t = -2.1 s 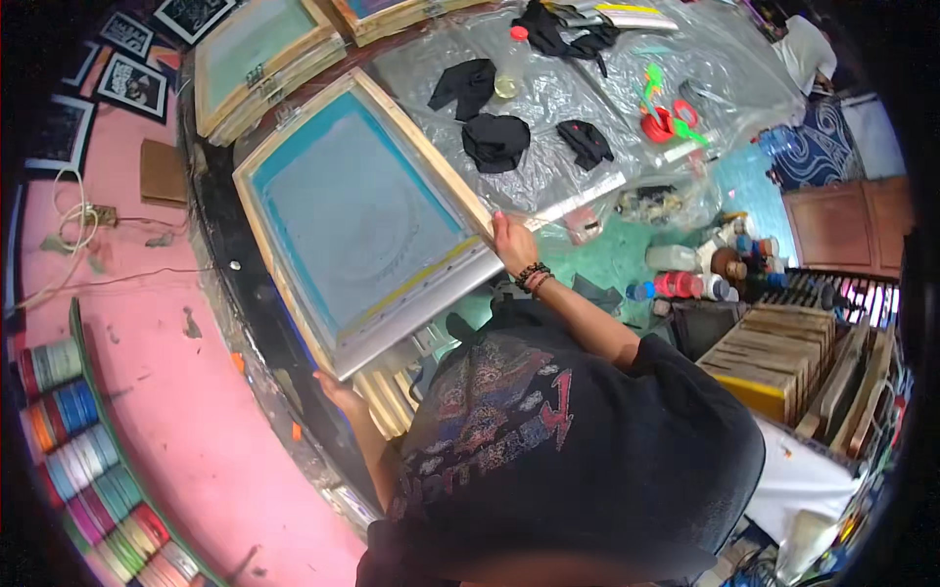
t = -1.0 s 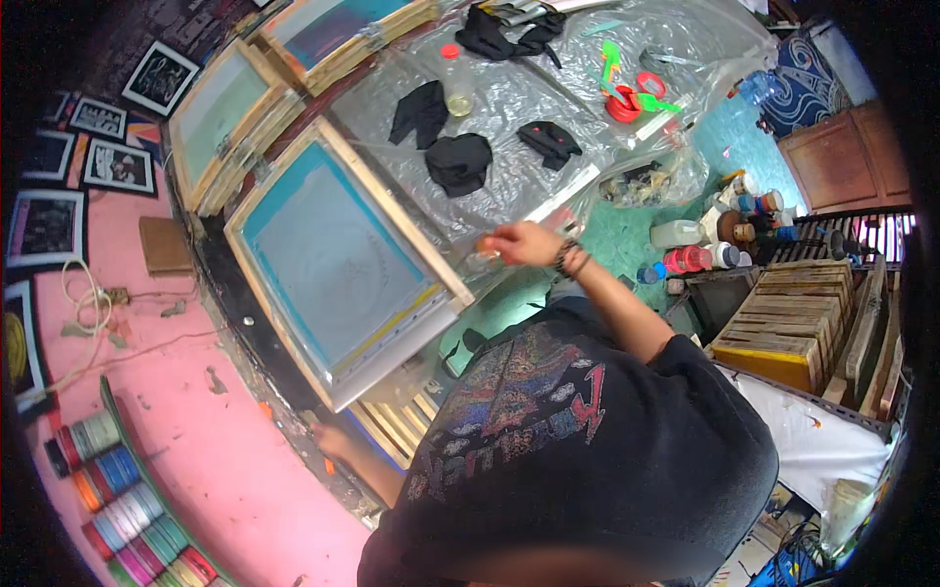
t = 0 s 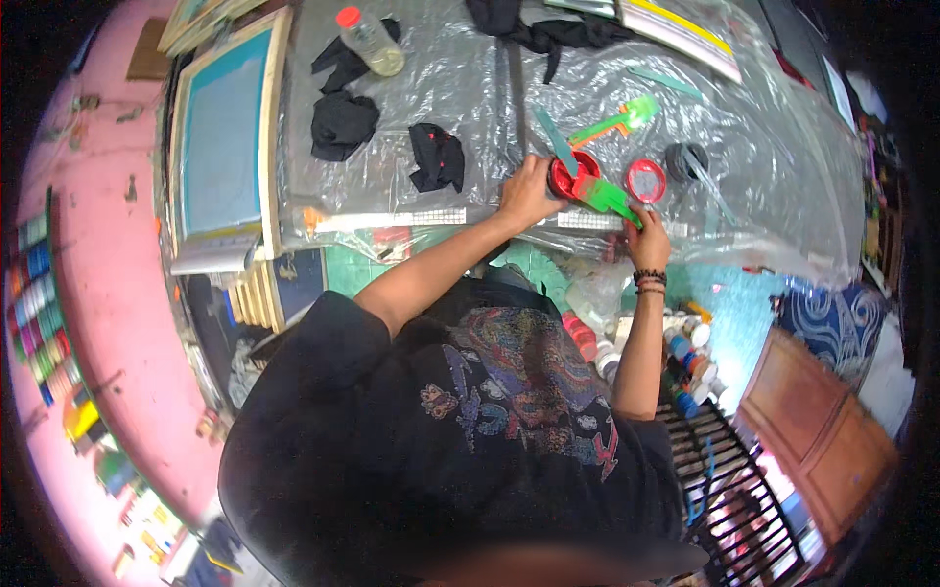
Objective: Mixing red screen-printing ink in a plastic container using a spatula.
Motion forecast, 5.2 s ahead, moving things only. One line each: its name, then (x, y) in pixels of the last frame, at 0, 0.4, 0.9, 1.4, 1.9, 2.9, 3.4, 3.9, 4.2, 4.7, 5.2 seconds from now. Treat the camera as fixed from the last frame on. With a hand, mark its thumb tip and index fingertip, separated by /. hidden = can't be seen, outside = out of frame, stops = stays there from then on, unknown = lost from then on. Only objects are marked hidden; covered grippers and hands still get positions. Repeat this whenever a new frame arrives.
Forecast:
red ink container: (573, 175) (573, 176) (545, 155) (437, 91) (437, 89) (441, 90) (443, 92) (447, 93) (455, 94) (460, 92) (463, 95)
large green spatula: (607, 198) (602, 198) (574, 177) (463, 105) (470, 111) (491, 74) (477, 72) (513, 107) (533, 113) (493, 74) (471, 74)
slim teal spatula: (555, 141) (555, 141) (526, 115) (422, 58) (425, 61) (426, 56) (430, 62) (428, 62) (434, 62) (449, 70) (456, 72)
left hand: (566, 206)/(551, 159) (579, 205)/(556, 155) (554, 186)/(530, 136) (459, 120)/(434, 84) (461, 118)/(439, 81) (457, 119)/(437, 80) (461, 120)/(432, 79) (460, 123)/(439, 86) (464, 126)/(443, 86) (471, 122)/(448, 85) (475, 121)/(451, 86)
right hand: (629, 220)/(634, 207) (627, 221)/(629, 207) (609, 204)/(611, 187) (524, 141)/(526, 125) (528, 158)/(534, 143) (557, 100)/(564, 107) (549, 88)/(548, 81) (560, 142)/(557, 140) (569, 154)/(568, 150) (567, 87)/(548, 74) (549, 77)/(531, 70)

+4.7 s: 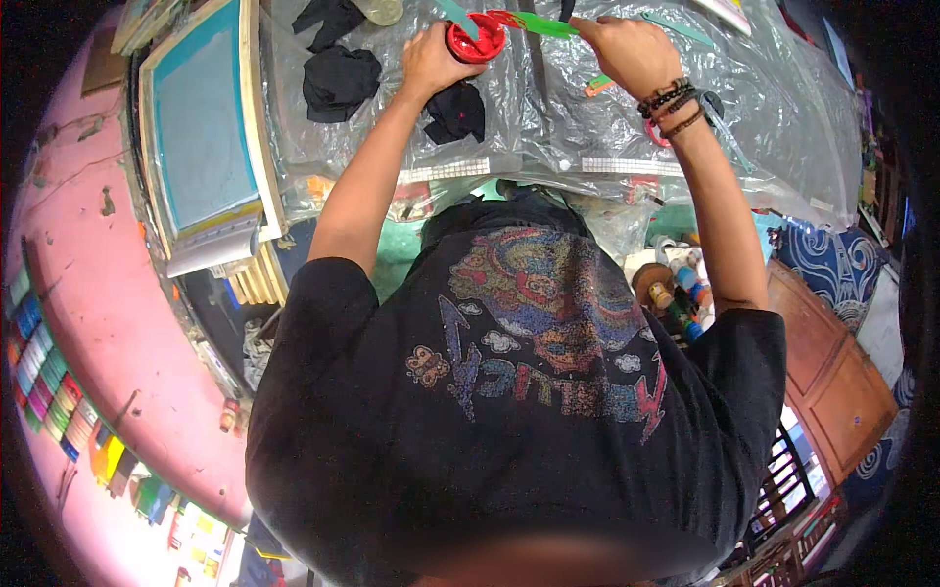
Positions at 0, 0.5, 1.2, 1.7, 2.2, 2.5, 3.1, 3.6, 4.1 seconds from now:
large green spatula: (540, 25) (526, 22) (527, 58) (527, 62) (535, 64) (551, 47) (547, 53) (546, 36) (553, 46)
right hand: (599, 36)/(577, 22) (579, 25)/(556, 16) (566, 78)/(560, 65) (571, 104)/(561, 84) (578, 103)/(568, 85) (595, 87)/(584, 68) (589, 81)/(580, 65) (593, 53)/(581, 38) (604, 63)/(592, 48)

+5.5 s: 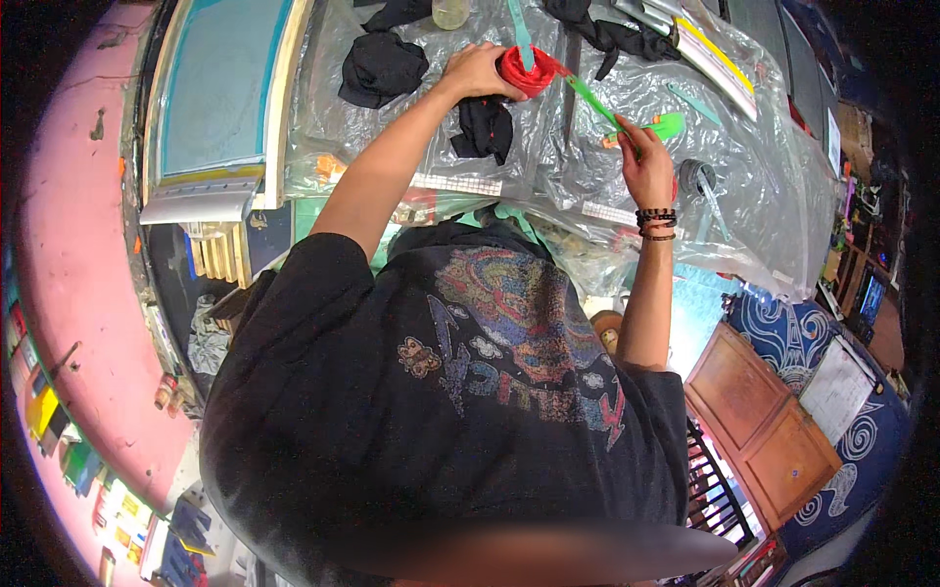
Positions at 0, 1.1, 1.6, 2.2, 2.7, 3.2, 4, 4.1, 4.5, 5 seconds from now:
large green spatula: (587, 95) (507, 86) (374, 104) (444, 80) (463, 91) (491, 113) (456, 91) (461, 82) (481, 74) (490, 93)
black rag with red stains: (483, 129) (483, 129) (483, 119) (507, 82) (507, 78) (544, 93) (653, 70) (640, 66) (604, 63) (525, 57)
left hand: (523, 101)/(513, 50) (506, 128)/(511, 125) (374, 149)/(386, 154) (424, 137)/(436, 145) (450, 138)/(445, 149) (464, 147)/(459, 162) (410, 132)/(413, 154) (409, 129)/(411, 149) (443, 110)/(440, 129) (466, 116)/(457, 127)
right hand: (623, 137)/(619, 118) (510, 146)/(523, 139) (487, 130)/(516, 131) (519, 84)/(517, 60) (502, 93)/(499, 67) (540, 87)/(533, 81) (648, 77)/(633, 62) (633, 66)/(627, 46) (601, 76)/(611, 60) (557, 52)/(551, 29)

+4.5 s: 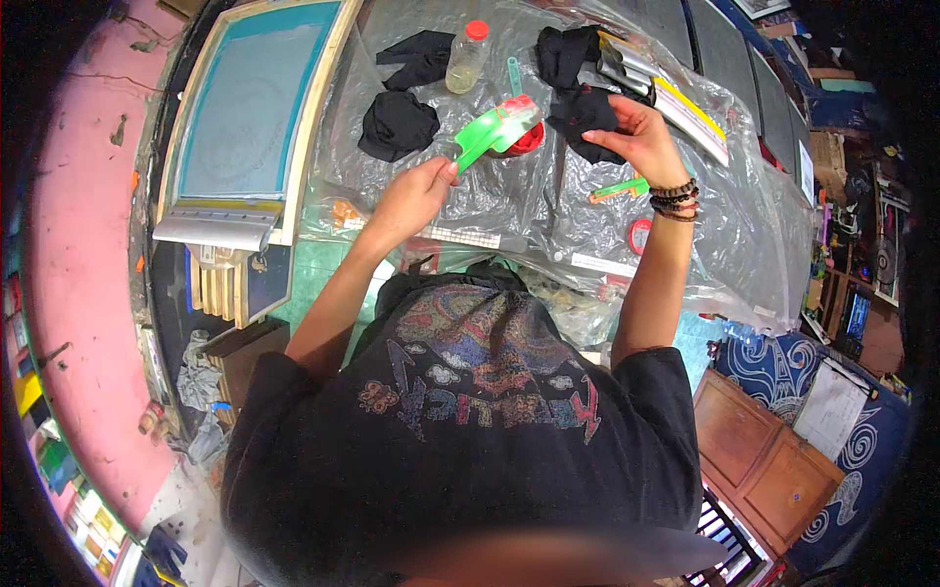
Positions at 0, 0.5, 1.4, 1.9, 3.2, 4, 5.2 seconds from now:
large green spatula: (486, 135) (494, 152) (493, 176) (482, 143) (496, 131) (532, 143) (510, 125)
black rag with red stains: (587, 123) (522, 120) (556, 178) (626, 120) (530, 115) (581, 131) (568, 98)
left hand: (454, 165)/(449, 183) (474, 171)/(464, 182) (438, 190)/(423, 182) (426, 177)/(415, 181) (467, 173)/(460, 185) (492, 164)/(480, 168) (476, 152)/(462, 159)
right hand: (585, 135)/(593, 120) (549, 115)/(544, 95) (542, 177)/(554, 160) (638, 103)/(628, 101) (555, 152)/(525, 126) (573, 160)/(563, 129) (586, 132)/(562, 89)

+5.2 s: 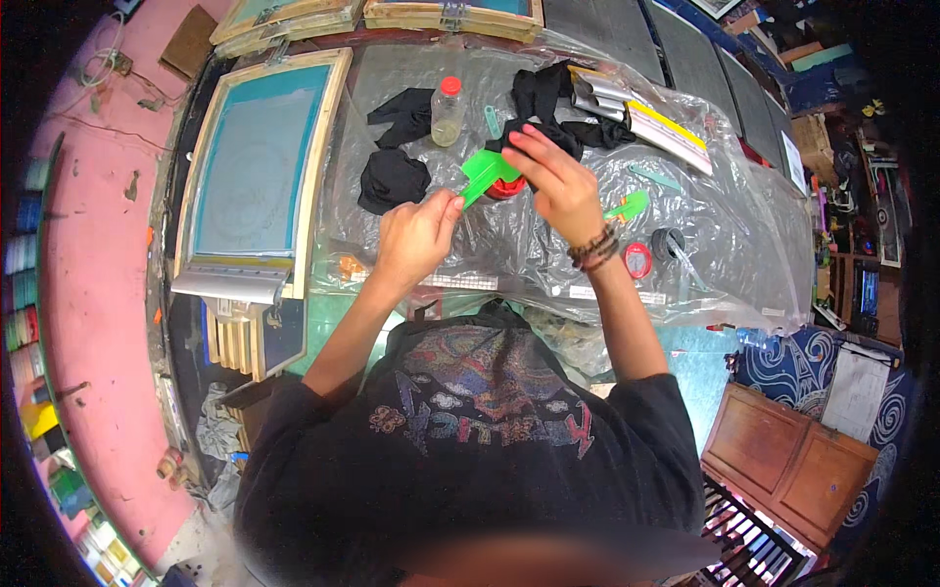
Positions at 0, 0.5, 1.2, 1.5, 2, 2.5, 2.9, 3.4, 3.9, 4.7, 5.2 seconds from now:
large green spatula: (488, 172) (473, 185) (498, 167) (479, 176) (489, 157) (490, 167) (478, 191) (476, 171) (476, 164) (450, 127) (476, 153)
black rag with red stains: (536, 139) (508, 146) (567, 145) (532, 147) (585, 135) (613, 138) (509, 163) (516, 138) (513, 120) (622, 107) (520, 107)
left hand: (459, 201)/(449, 208) (454, 204)/(441, 211) (458, 205)/(448, 210) (457, 204)/(448, 208) (446, 202)/(437, 206) (443, 210)/(434, 195) (451, 220)/(439, 208) (449, 204)/(436, 194) (442, 200)/(430, 189) (397, 180)/(386, 165) (447, 184)/(438, 167)
right hand: (558, 169)/(529, 132) (524, 168)/(487, 146) (575, 163)/(551, 127) (539, 176)/(509, 158) (602, 139)/(603, 107) (631, 139)/(638, 112) (522, 185)/(486, 158) (525, 150)/(495, 124) (509, 147)/(482, 121) (646, 80)/(594, 72) (539, 70)/(519, 89)

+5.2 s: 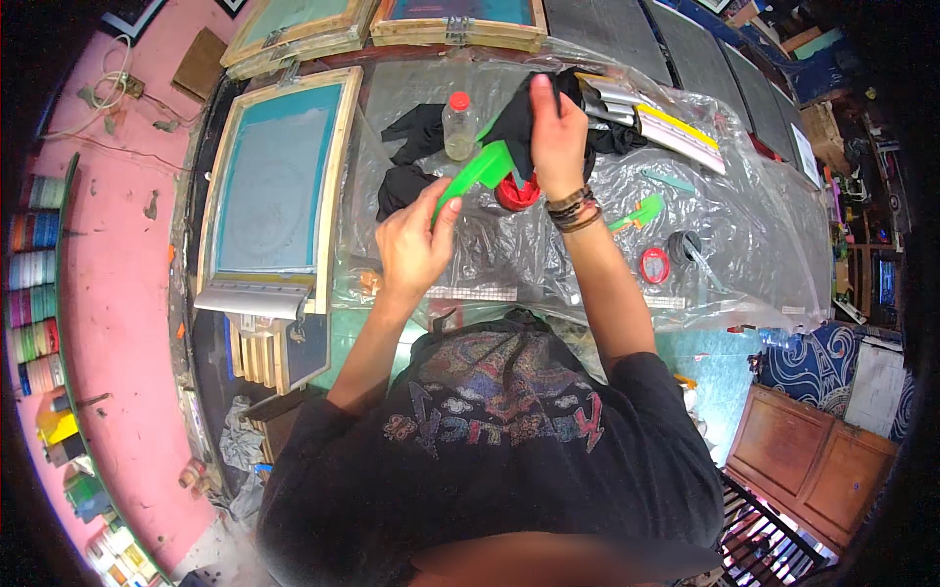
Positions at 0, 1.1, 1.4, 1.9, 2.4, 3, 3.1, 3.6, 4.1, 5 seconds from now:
large green spatula: (485, 169) (407, 156) (420, 150) (417, 220) (414, 204) (560, 238) (579, 242) (644, 222) stops
slim teal spatula: (510, 154) (510, 154) (510, 154) (510, 154) (510, 154) (510, 154) (510, 154) (510, 154) (510, 154) (521, 179)
black rag with red stains: (526, 120) (658, 115) (602, 113) (428, 152) (517, 211) (627, 305) (648, 319) (684, 331) (664, 275) (595, 264)
left hand: (458, 200)/(449, 183) (400, 207)/(422, 248) (411, 209)/(427, 252) (396, 249)/(418, 287) (389, 247)/(415, 284) (517, 252)/(522, 241) (539, 255)/(538, 240) (615, 253)/(609, 241) (528, 264)/(531, 256) (512, 160)/(514, 150)
right hand: (541, 82)/(523, 103) (686, 104)/(643, 83) (626, 107)/(603, 91) (417, 162)/(441, 160) (566, 175)/(510, 179) (668, 292)/(633, 274) (687, 309)/(656, 289) (712, 318)/(688, 304) (689, 254)/(664, 246) (596, 246)/(616, 231)

